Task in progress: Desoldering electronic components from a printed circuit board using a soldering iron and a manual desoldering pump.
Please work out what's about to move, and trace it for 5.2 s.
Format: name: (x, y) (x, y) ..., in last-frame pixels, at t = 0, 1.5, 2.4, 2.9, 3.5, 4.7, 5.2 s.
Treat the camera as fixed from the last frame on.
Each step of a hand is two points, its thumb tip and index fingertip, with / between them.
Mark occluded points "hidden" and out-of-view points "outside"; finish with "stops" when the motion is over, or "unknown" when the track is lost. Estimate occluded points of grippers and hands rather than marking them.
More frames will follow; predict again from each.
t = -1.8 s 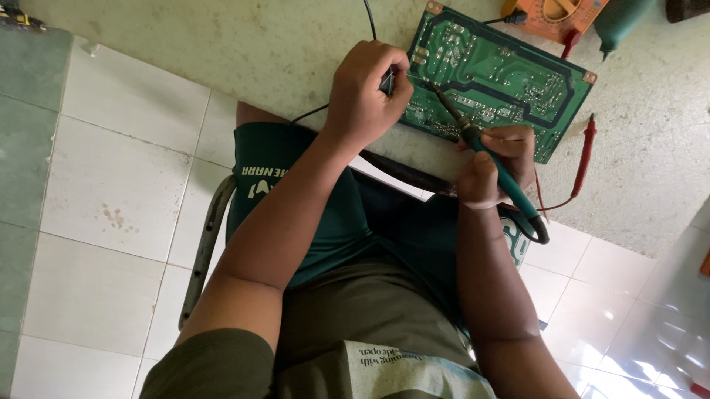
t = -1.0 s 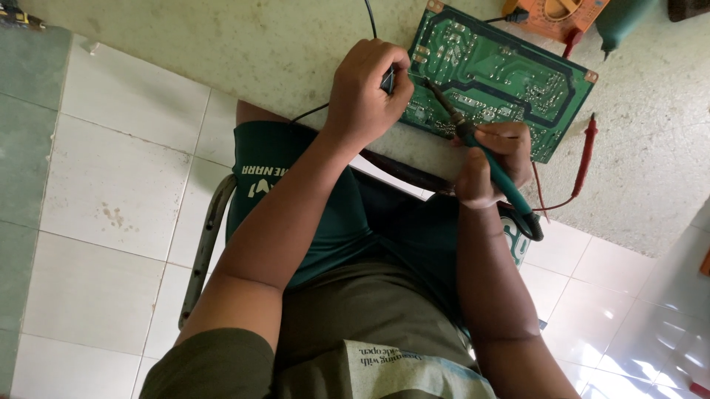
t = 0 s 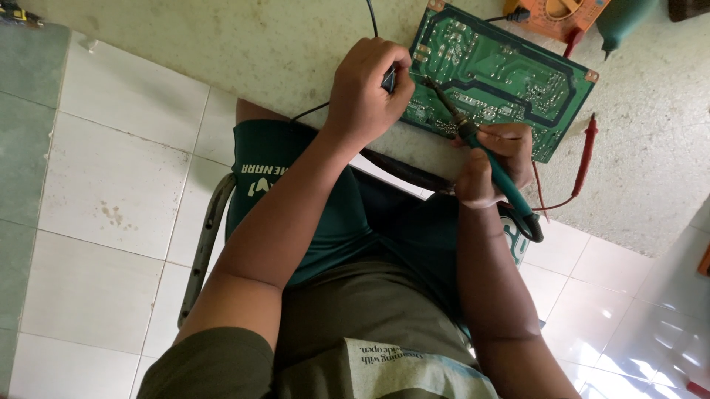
teal soldering iron: (480, 147) (479, 148) (482, 147) (530, 147) (566, 165) (547, 163) (546, 161)
small blue spool of solder wire: (389, 79) (389, 79) (389, 79) (385, 80) (472, 119) (468, 103) (467, 103)
left hand: (401, 66)/(404, 72) (401, 66)/(404, 72) (403, 66)/(406, 72) (406, 63)/(412, 67) (496, 95)/(508, 96) (489, 76)/(491, 72) (487, 76)/(490, 74)
right hand: (480, 149)/(480, 147) (477, 149)/(476, 147) (481, 146)/(479, 145) (530, 149)/(532, 143) (562, 150)/(572, 154) (547, 153)/(552, 155) (543, 152)/(548, 154)

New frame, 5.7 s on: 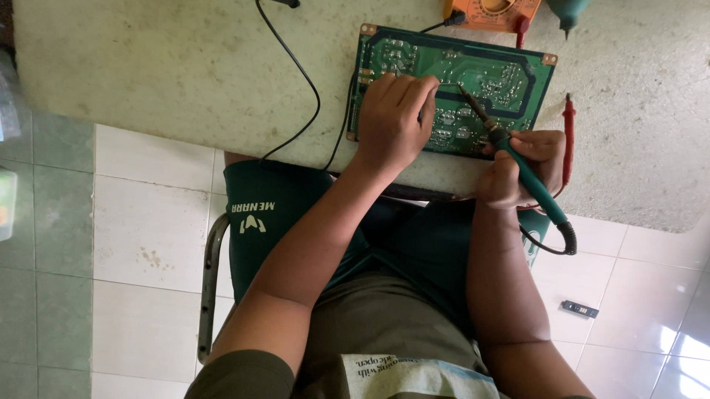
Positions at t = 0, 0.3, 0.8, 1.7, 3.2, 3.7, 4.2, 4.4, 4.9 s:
left hand: (434, 85)/(437, 83) (433, 87)/(437, 84) (431, 85)/(434, 87) (436, 86)/(436, 85) (437, 86)/(437, 84) (435, 87)/(436, 84) (437, 97)/(436, 88) (435, 107)/(434, 93) (424, 118)/(429, 107)

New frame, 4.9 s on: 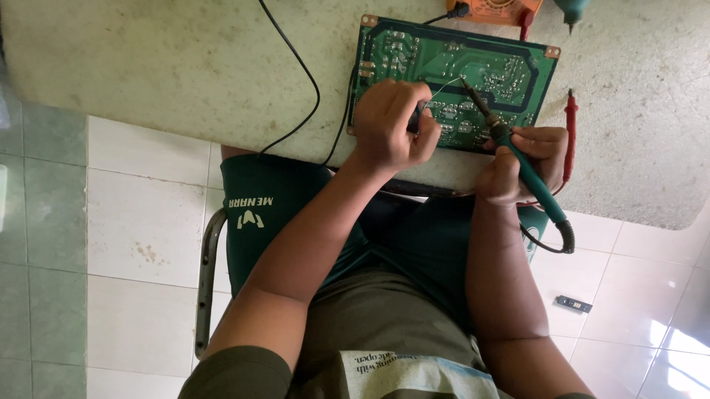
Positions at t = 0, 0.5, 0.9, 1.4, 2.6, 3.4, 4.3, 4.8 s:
teal soldering iron: (515, 151) (515, 151) (523, 153) (541, 172) (521, 186) (514, 186) stops
left hand: (426, 112)/(431, 101) (412, 111)/(426, 107) (412, 109)/(427, 103) (425, 107)/(445, 91) (426, 110)/(445, 105) stops
right hand: (510, 143)/(515, 145) (511, 142)/(515, 143) (522, 147)/(525, 145) (545, 160)/(553, 164) (518, 186)/(524, 176) (508, 184)/(513, 175) stops

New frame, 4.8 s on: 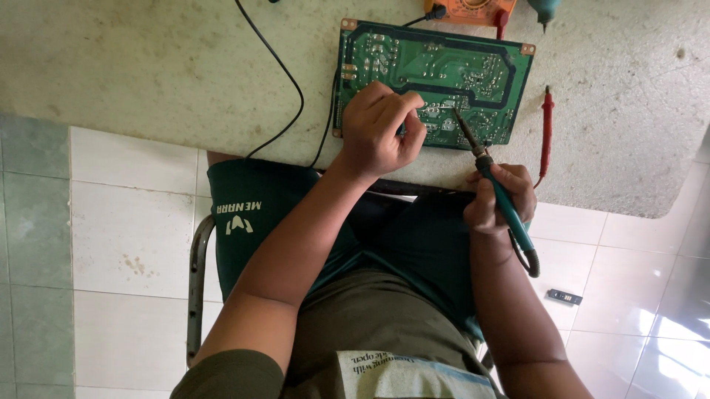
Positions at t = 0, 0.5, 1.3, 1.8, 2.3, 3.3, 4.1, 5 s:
small blue spool of solder wire: (401, 130) (399, 129) (398, 129) (397, 133) (395, 131) (395, 130) (395, 131) (385, 123)

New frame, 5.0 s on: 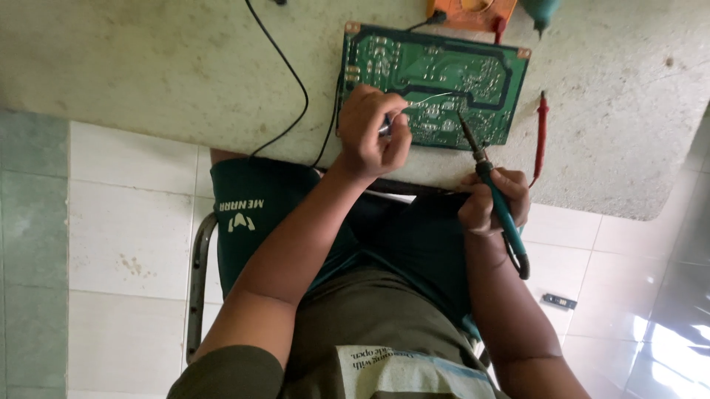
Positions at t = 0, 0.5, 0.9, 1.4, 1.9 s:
small blue spool of solder wire: (386, 124) (372, 105) (352, 116) hidden hidden
left hand: (399, 116)/(410, 108) (380, 119)/(371, 83) (363, 127)/(354, 83) outside outside

